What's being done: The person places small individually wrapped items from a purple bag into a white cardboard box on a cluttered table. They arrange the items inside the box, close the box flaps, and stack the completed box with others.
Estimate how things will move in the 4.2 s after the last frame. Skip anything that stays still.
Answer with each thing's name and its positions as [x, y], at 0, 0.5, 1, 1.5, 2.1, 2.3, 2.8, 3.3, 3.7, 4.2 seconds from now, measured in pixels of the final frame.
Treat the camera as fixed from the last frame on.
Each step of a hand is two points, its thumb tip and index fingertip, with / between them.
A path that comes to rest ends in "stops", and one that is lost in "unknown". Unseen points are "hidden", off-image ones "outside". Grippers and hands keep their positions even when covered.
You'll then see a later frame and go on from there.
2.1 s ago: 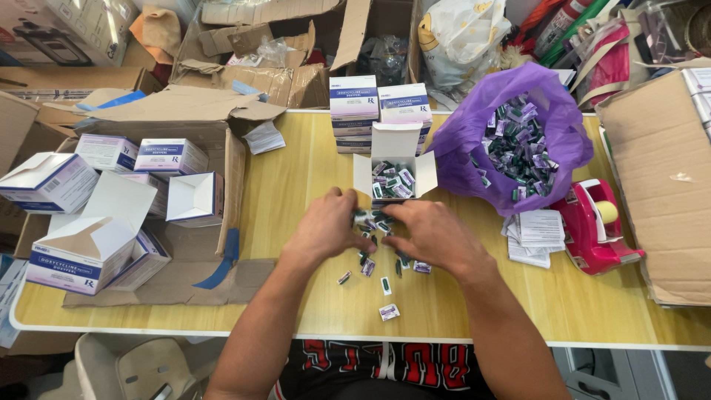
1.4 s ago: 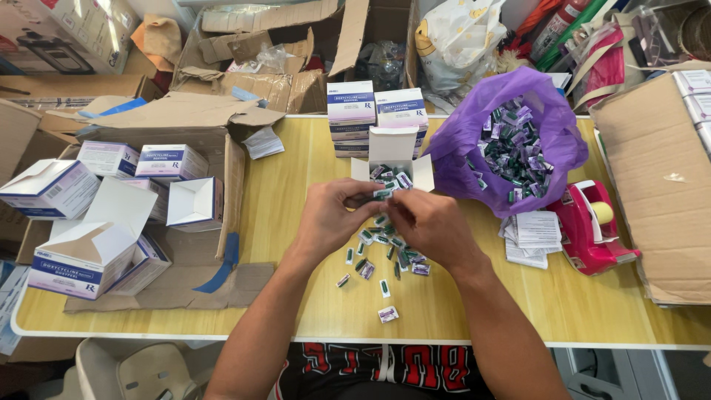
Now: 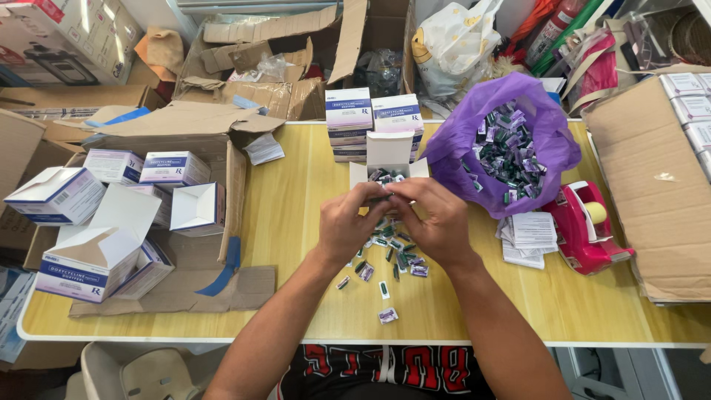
left hand: [392, 201]/[381, 189] [372, 188]/[368, 172] [378, 198]/[380, 196] [392, 276]/[395, 229] [380, 224]/[379, 223] [380, 206]/[382, 198] [381, 202]/[383, 185] [380, 206]/[380, 185] [381, 261]/[374, 220] [383, 215]/[383, 204]
right hand: [392, 199]/[392, 184] [392, 193]/[395, 178] [393, 193]/[396, 186] [395, 206]/[397, 198] [387, 229]/[390, 219] [394, 208]/[396, 195] [398, 198]/[400, 189] [393, 201]/[394, 184] [386, 250]/[387, 217] [389, 213]/[388, 202]

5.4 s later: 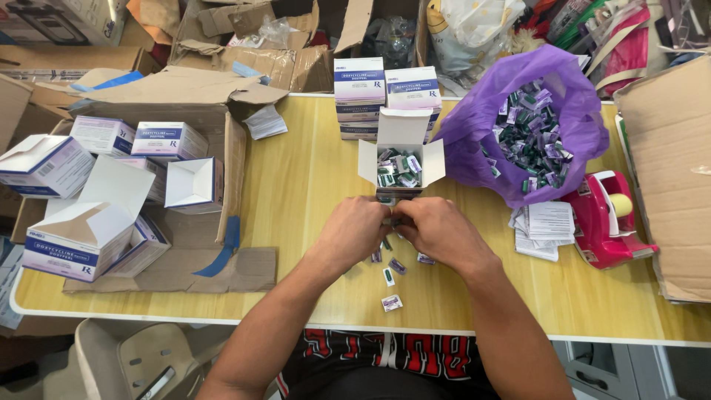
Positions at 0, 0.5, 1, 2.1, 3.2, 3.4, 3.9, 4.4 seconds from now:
left hand: [390, 228]/[385, 221] [387, 188]/[387, 176] [377, 273]/[373, 240] [368, 264]/[369, 230] [373, 252]/[376, 214] [371, 258]/[375, 240] [385, 222]/[384, 213] [388, 275]/[384, 236]
right hand: [398, 227]/[396, 215] [404, 192]/[412, 181] [418, 264]/[422, 240] [423, 246]/[424, 223] [406, 212]/[409, 195] [400, 261]/[396, 244] [410, 228]/[426, 220] [404, 246]/[406, 230]

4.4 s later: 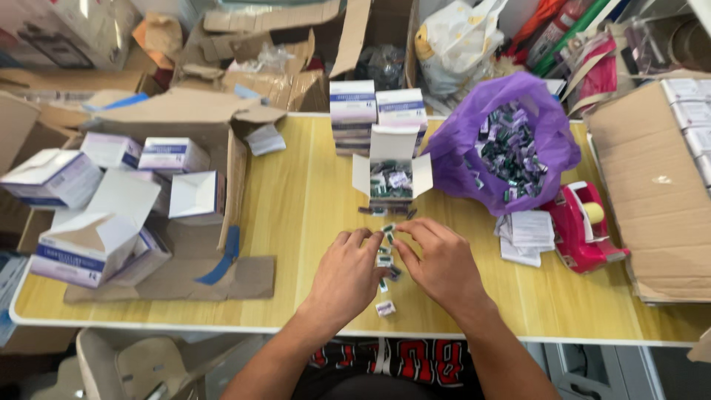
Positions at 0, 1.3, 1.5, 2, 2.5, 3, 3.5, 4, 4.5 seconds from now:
left hand: [384, 273]/[381, 236] [364, 302]/[356, 265] [370, 283]/[369, 271] [393, 187]/[388, 173] [376, 271]/[377, 260] [381, 275]/[381, 267] [384, 286]/[388, 274] [366, 203]/[356, 202] [360, 229]/[364, 211]
right hand: [399, 245]/[402, 230] [395, 268]/[393, 258] [396, 266]/[393, 257] [425, 190]/[432, 180] [394, 263]/[393, 254] [397, 265]/[396, 257] [399, 266]/[399, 258] [456, 227]/[467, 223] [384, 250]/[385, 232]

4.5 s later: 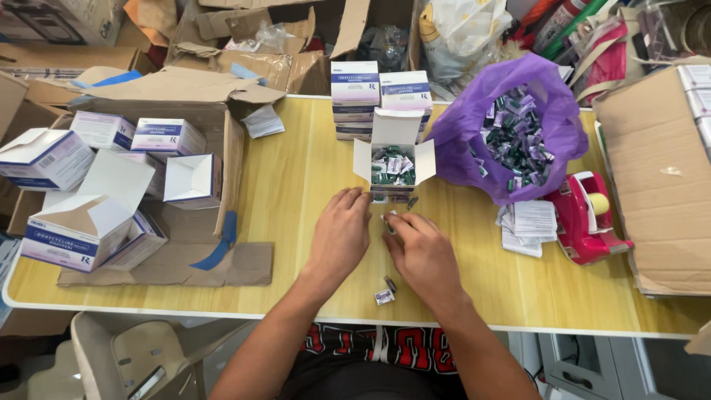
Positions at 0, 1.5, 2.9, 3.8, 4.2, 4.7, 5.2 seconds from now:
white and purple medicine box: [393, 166] [393, 166] [393, 166] [393, 166] [393, 166] [399, 176] [405, 182]
small wrapped capsule, purple label: [384, 297] [384, 297] [384, 297] [387, 282] hidden hidden hidden
left hand: [363, 215]/[367, 197] [372, 228]/[377, 222] [394, 210]/[396, 207] [386, 284]/[384, 277] [386, 187]/[382, 177] [386, 175]/[368, 157] [376, 168]/[362, 174]
right hand: [388, 237]/[389, 219] [397, 250]/[392, 243] [412, 218]/[410, 203] [388, 289]/[388, 278] [433, 193]/[443, 188] [424, 181]/[440, 157] [435, 175]/[436, 183]

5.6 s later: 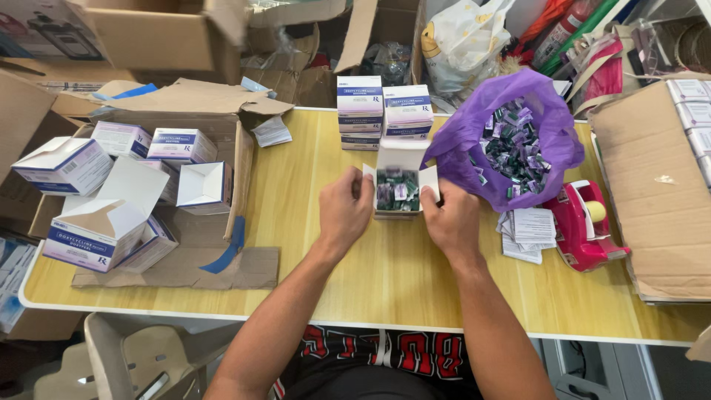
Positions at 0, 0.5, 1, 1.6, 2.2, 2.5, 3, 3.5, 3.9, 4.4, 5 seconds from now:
left hand: [368, 171]/[361, 185] [373, 175]/[365, 188] [374, 178]/[373, 168] [389, 193]/[385, 172] [392, 200]/[389, 170] [391, 214]/[388, 171] [390, 210]/[388, 174] [397, 199]/[376, 163] [385, 208]/[391, 182] [391, 208]/[393, 199] [395, 220]/[389, 178]
right hand: [425, 183]/[427, 191] [426, 183]/[428, 195] [420, 180]/[424, 185] [396, 195]/[405, 174] [410, 192]/[417, 163] [396, 195]/[410, 172] [395, 202]/[407, 183] [427, 185]/[441, 164] [416, 190]/[416, 183] [408, 199]/[410, 189] [398, 218]/[413, 186]

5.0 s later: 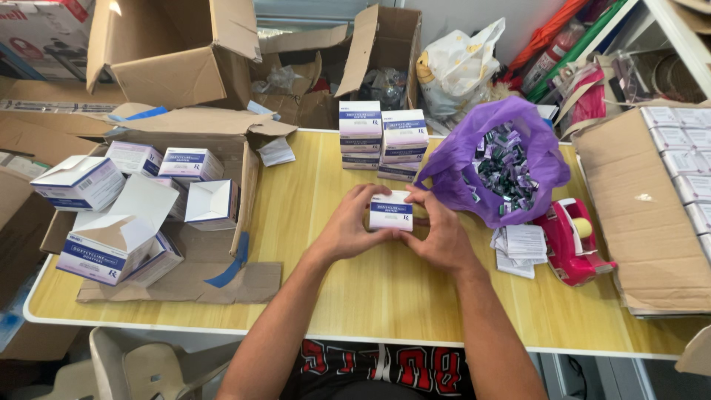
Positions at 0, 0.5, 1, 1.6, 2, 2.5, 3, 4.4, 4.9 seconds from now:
white and purple medicine box: [391, 212] [355, 131] [354, 108] [358, 114] [363, 113] [361, 109] [362, 108] [325, 142] [321, 139]
stack of medicine boxes: [403, 143] [403, 143] [408, 134] [407, 132] [405, 130] [406, 129] [410, 130] [404, 129] [403, 127]
left hand: [392, 234]/[386, 193] [366, 165]/[334, 116] [371, 148]/[323, 81] [373, 153]/[336, 95] [376, 158]/[347, 108] [376, 160]/[356, 131] [383, 152]/[315, 111] [321, 158]/[307, 129] [367, 153]/[357, 115]
right hand: [396, 232]/[409, 201] [415, 169]/[433, 136] [396, 164]/[416, 126] [397, 168]/[422, 127] [399, 165]/[438, 121] [399, 164]/[419, 138] [403, 165]/[437, 129] [396, 159]/[426, 129] [402, 158]/[424, 126]

